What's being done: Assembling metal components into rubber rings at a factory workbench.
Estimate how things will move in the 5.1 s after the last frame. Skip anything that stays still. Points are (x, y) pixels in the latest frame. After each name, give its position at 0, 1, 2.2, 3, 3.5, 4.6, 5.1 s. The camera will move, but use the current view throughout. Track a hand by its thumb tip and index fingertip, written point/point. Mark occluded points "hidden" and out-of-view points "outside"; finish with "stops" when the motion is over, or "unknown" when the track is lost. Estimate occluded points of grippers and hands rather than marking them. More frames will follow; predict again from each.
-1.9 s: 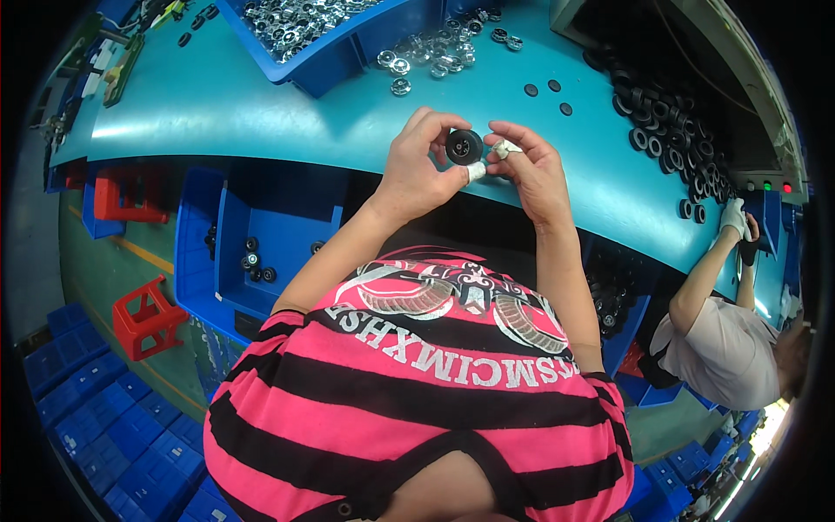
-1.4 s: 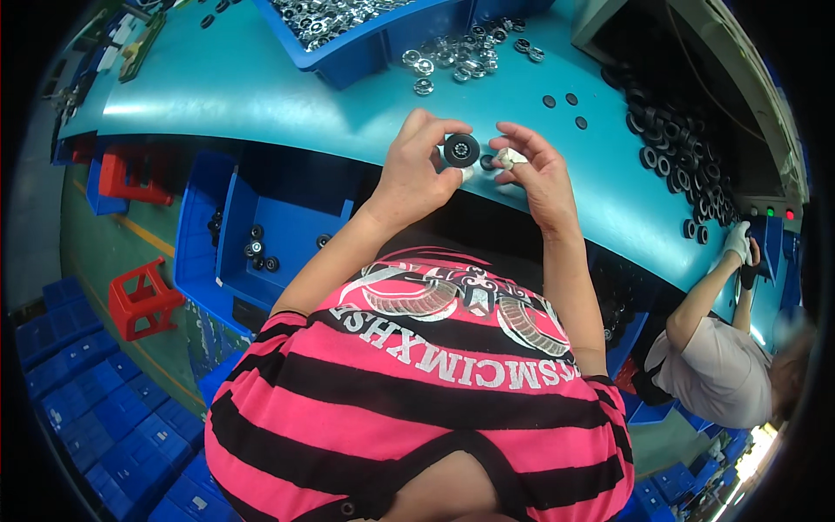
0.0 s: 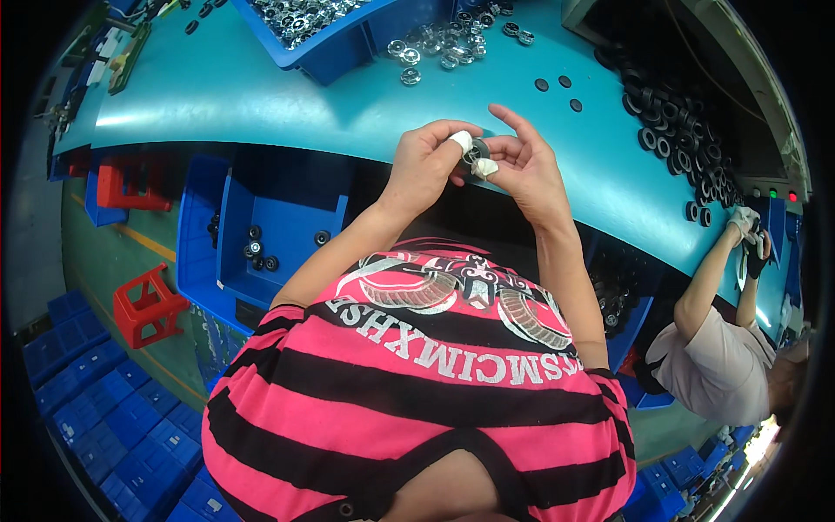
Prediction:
black rubber wheel with metal hub: (474, 157) (277, 215) hidden hidden hidden hidden hidden
black rubber ring: hidden hidden (647, 23) (451, 104) (447, 107) (458, 113) (466, 117)
chrome metal hub: (526, 38) (526, 38) (526, 38) (526, 36) (516, 57) (472, 116) (477, 122)
left hand: (465, 140)/(480, 136) (286, 221)/(281, 193) (454, 141)/(458, 130) (424, 87)/(464, 87) (420, 87)/(462, 87) (455, 115)/(458, 91) (459, 116)/(471, 100)
right hand: (477, 167)/(491, 113) (570, 90)/(564, 71) (626, 20)/(640, 9) (520, 47)/(513, 24) (513, 65)/(516, 42) (471, 131)/(475, 105) (482, 139)/(486, 116)

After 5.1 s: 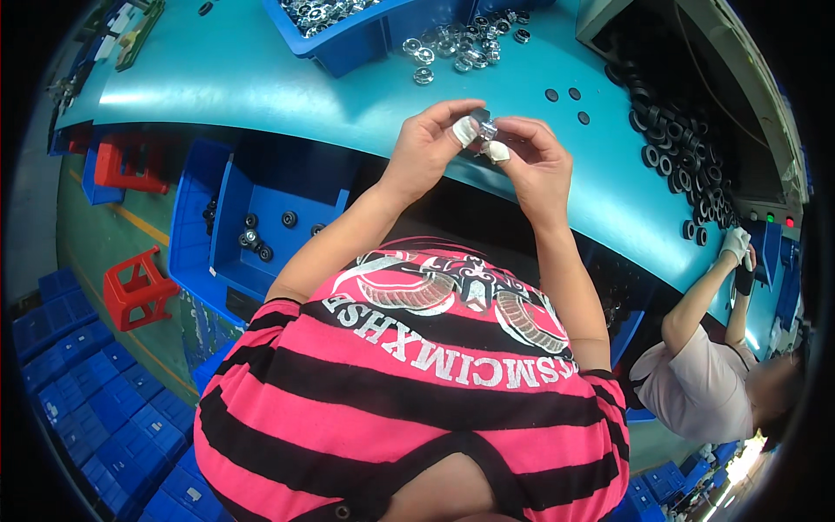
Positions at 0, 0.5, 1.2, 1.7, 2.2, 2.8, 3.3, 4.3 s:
black rubber ring: (478, 124) (474, 129) (475, 130) (482, 130) (491, 128) (490, 137) (484, 139) hidden
left hand: (472, 123)/(484, 107) (484, 139)/(491, 118) (483, 127)/(490, 117) (484, 132)/(496, 118) (494, 154)/(502, 111) (494, 163)/(494, 123) (486, 158)/(491, 124) (372, 183)/(375, 147)
right hand: (492, 148)/(498, 125) (489, 153)/(492, 124) (488, 155)/(491, 127) (498, 153)/(497, 127) (509, 152)/(498, 127) (508, 145)/(491, 125) (510, 148)/(491, 129) (594, 40)/(614, 31)

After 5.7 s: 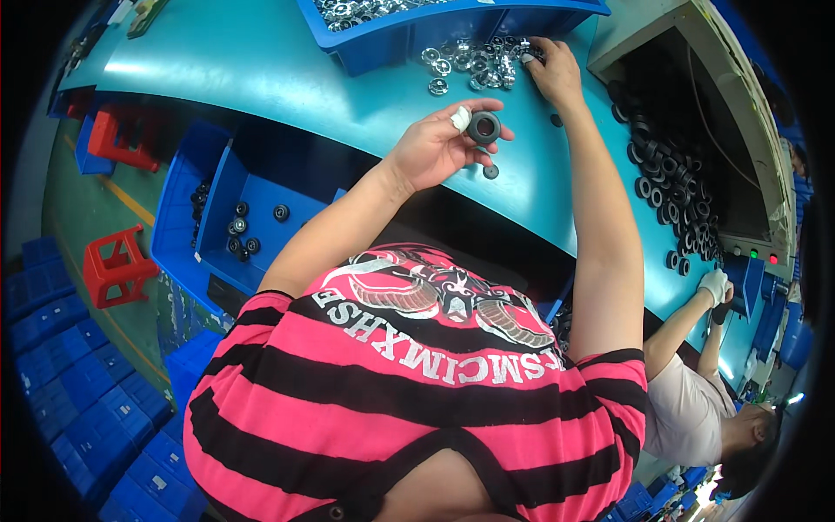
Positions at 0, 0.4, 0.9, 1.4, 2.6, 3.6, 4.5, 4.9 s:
black rubber ring: (483, 128) (482, 127) (479, 124) (490, 142) (498, 151) (487, 151) (491, 151) (494, 150)
chrome metal hub: (532, 52) (541, 70) (509, 132) (521, 151) (508, 153) (488, 152) stops
left hand: (464, 106)/(499, 106) (463, 107)/(498, 107) (458, 107)/(492, 108) (498, 162)/(494, 126) (485, 138)/(511, 143) (494, 153)/(504, 141) (494, 146)/(510, 135) (497, 175)/(508, 134)
right hand: (529, 58)/(530, 40) (538, 77)/(545, 59) (507, 148)/(513, 124) (518, 165)/(528, 138) (505, 172)/(515, 161) (494, 177)/(499, 151) (501, 171)/(504, 147) (510, 168)/(503, 145)

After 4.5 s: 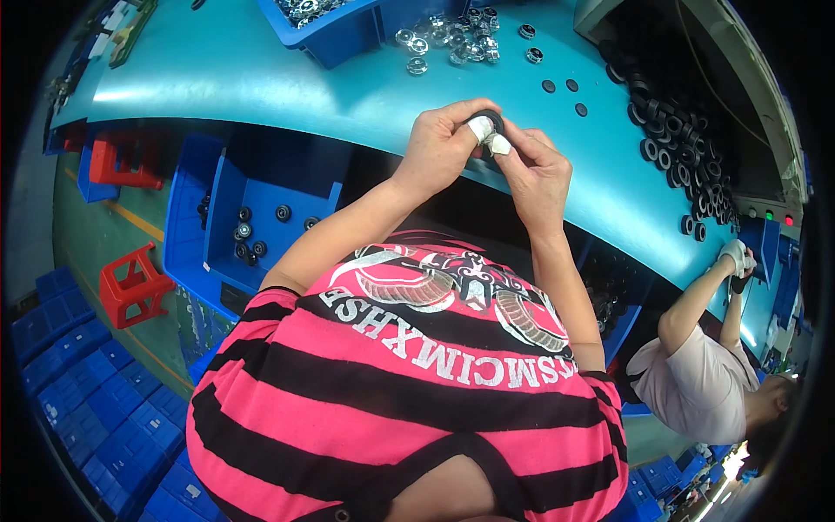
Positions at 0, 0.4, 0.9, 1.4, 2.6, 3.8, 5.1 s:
black rubber ring: hidden hidden hidden hidden (530, 79) (468, 113) (475, 130)
chrome metal hub: (534, 55) (534, 55) (534, 55) (534, 55) (534, 55) (527, 103) (499, 138)
left hand: (488, 121)/(504, 108) (495, 152)/(502, 106) (497, 153)/(503, 115) (475, 145)/(480, 110) (471, 132)/(477, 93) (464, 133)/(470, 94) (472, 152)/(486, 113)
right hand: (499, 147)/(499, 121) (508, 142)/(499, 119) (510, 137)/(507, 108) (506, 141)/(496, 120) (527, 102)/(534, 64) (527, 113)/(528, 94) (495, 155)/(497, 124)

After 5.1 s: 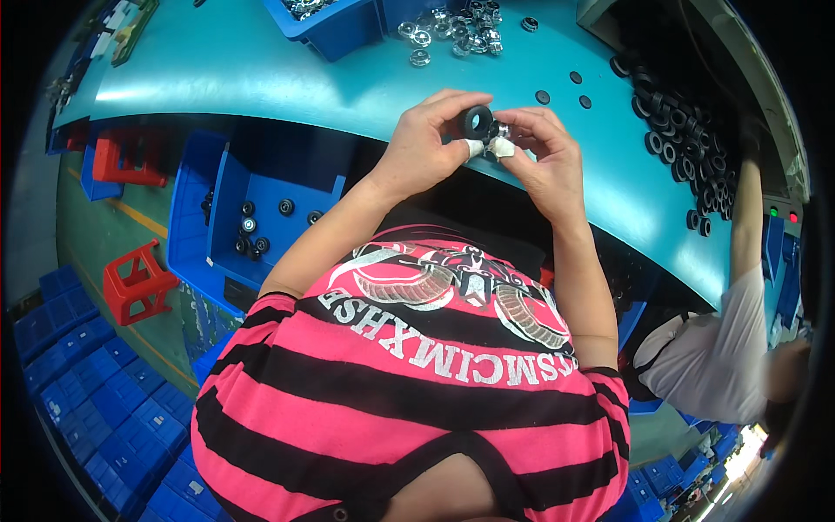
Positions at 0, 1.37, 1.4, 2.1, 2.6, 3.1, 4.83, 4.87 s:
black rubber ring: (476, 123) (477, 117) (478, 118) (480, 121) (483, 116) (494, 126) (474, 124) (457, 126)
chrome metal hub: (501, 130) (477, 121) (478, 122) (481, 123) (483, 118) (496, 126) (474, 124) (459, 126)
left hand: (474, 145)/(488, 105) (480, 124)/(484, 97) (480, 125)/(485, 98) (480, 118)/(492, 101) (486, 136)/(497, 96) (491, 145)/(507, 109) (477, 147)/(482, 106) (462, 156)/(465, 113)
right hand: (496, 148)/(499, 116) (495, 149)/(493, 108) (495, 148)/(493, 107) (495, 142)/(495, 112) (495, 133)/(491, 110) (502, 129)/(499, 120) (525, 115)/(514, 97) (533, 109)/(523, 92)

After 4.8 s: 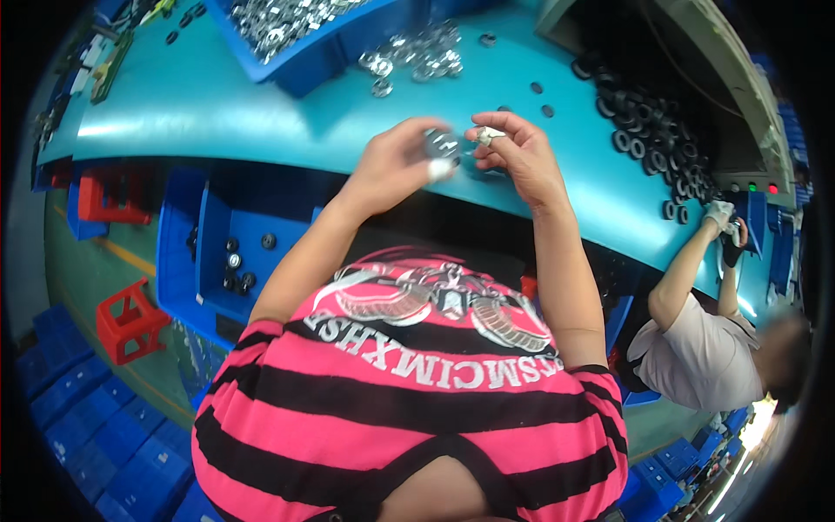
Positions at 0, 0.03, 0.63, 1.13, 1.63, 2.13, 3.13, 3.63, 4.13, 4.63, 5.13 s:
black rubber ring: hidden hidden hidden (458, 120) (436, 126) (435, 133) (438, 146) (438, 144) (428, 144) (436, 144) (440, 136)
chrome metal hub: (487, 39) (487, 39) (487, 39) (487, 39) (499, 39) (470, 124) (455, 147) (449, 146) (428, 143) (437, 144) (440, 137)
left hand: (447, 168)/(449, 128) (433, 178)/(433, 136) (304, 201)/(303, 174) (468, 146)/(466, 94) (447, 155)/(442, 108) (446, 161)/(444, 112) (443, 167)/(442, 125) (450, 161)/(450, 128) (430, 137)/(441, 127) (441, 141)/(449, 129) (444, 134)/(455, 119)
right hand: (491, 133)/(479, 116) (498, 126)/(488, 110) (590, 48)/(601, 31) (472, 145)/(485, 80) (502, 45)/(498, 26) (466, 140)/(467, 111) (459, 168)/(452, 134) (465, 164)/(456, 143) (450, 166)/(451, 135) (450, 163)/(448, 135) (456, 158)/(452, 128)

